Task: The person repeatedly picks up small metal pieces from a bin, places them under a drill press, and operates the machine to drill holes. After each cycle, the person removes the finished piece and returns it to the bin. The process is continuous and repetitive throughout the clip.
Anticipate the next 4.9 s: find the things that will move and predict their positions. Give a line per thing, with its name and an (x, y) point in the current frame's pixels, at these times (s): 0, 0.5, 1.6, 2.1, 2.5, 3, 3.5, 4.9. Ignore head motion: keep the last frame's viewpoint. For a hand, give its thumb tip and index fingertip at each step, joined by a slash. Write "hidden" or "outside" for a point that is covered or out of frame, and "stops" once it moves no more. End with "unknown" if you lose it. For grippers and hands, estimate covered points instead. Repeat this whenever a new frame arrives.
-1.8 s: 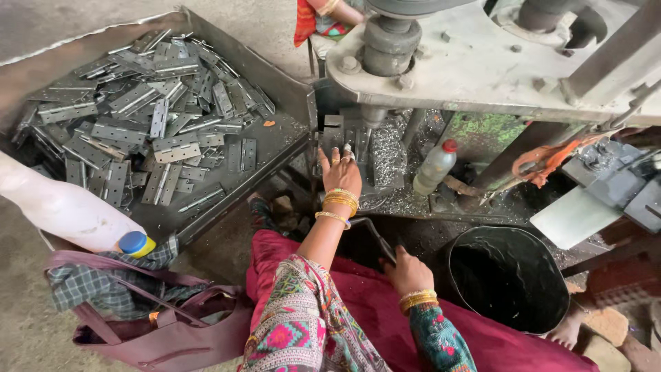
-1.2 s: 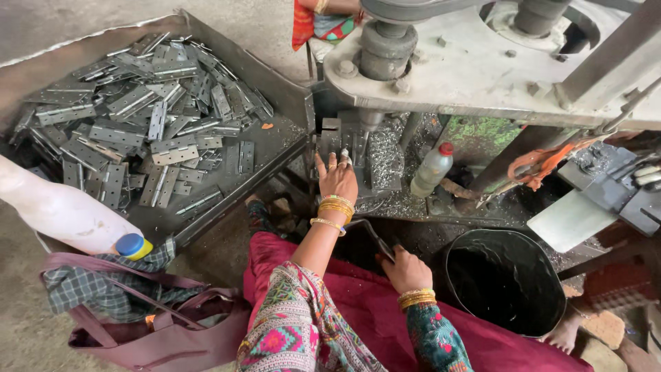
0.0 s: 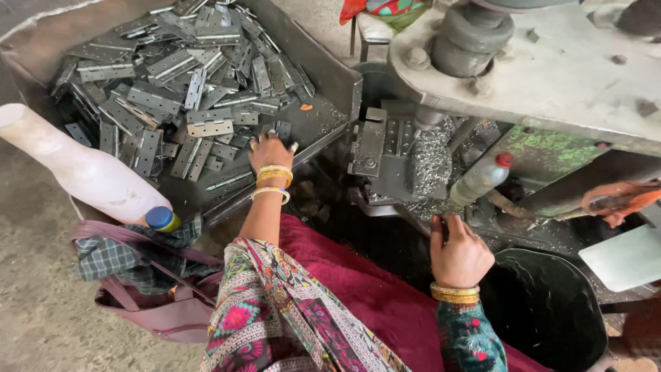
bent metal lever handle: (421, 225) (415, 219) (431, 230) (428, 231) (421, 227) (420, 230) (416, 245) (411, 252)
sliding steel drill jig: (370, 147) (370, 147) (370, 147) (370, 147) (372, 141) (373, 139) (376, 136) (376, 131)
steel hinge: (276, 133) (271, 134) (397, 170) (397, 163) (396, 163) (397, 158) (400, 157) (402, 142)
left hand: (293, 146)/(270, 135) (280, 141)/(277, 144) (409, 184)/(405, 177) (400, 186)/(396, 176) (398, 183)/(393, 179) (401, 180)/(390, 167) (399, 181)/(391, 166) (392, 158)/(390, 146)
right hand: (434, 216)/(443, 217) (433, 208)/(440, 211) (438, 226)/(448, 228) (434, 233)/(446, 231) (427, 239)/(436, 233) (424, 241)/(433, 233) (418, 261)/(430, 253) (411, 262)/(425, 261)

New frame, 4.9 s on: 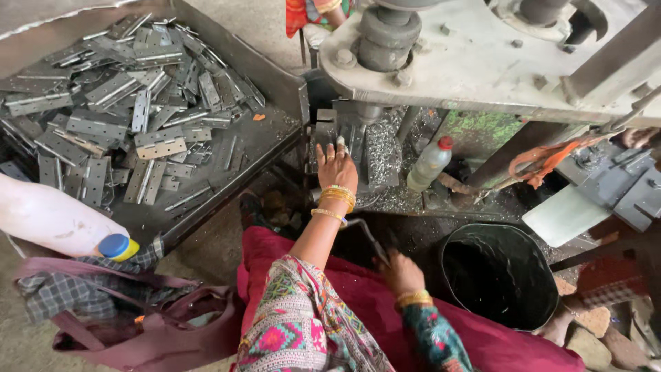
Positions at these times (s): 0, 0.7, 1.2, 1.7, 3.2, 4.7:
bent metal lever handle: (376, 246) (378, 249) (382, 208) (376, 208) (373, 244) (377, 252)
sliding steel drill jig: (326, 134) (325, 135) (324, 140) (328, 139) (330, 145) (321, 152)
steel hinge: (351, 143) (350, 140) (351, 151) (353, 161) (349, 162) hidden
left hand: (347, 159)/(344, 148) (348, 159)/(347, 150) (360, 177)/(355, 160) (347, 184)/(348, 178) (340, 181)/(342, 168) (329, 221)/(324, 204)
right hand: (377, 255)/(390, 253) (374, 260)/(388, 260) (383, 203)/(396, 205) (383, 205)/(397, 204) (376, 254)/(388, 254) (389, 275)/(400, 262)

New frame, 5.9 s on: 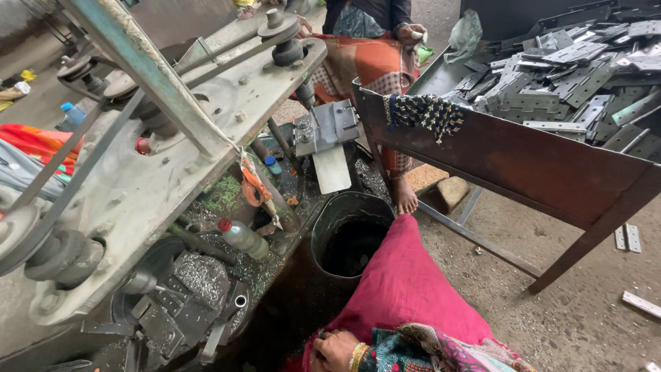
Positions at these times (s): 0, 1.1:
left hand: (324, 337)/(313, 327) (318, 336)/(294, 333)
right hand: (321, 361)/(320, 347) (449, 149)/(460, 116)

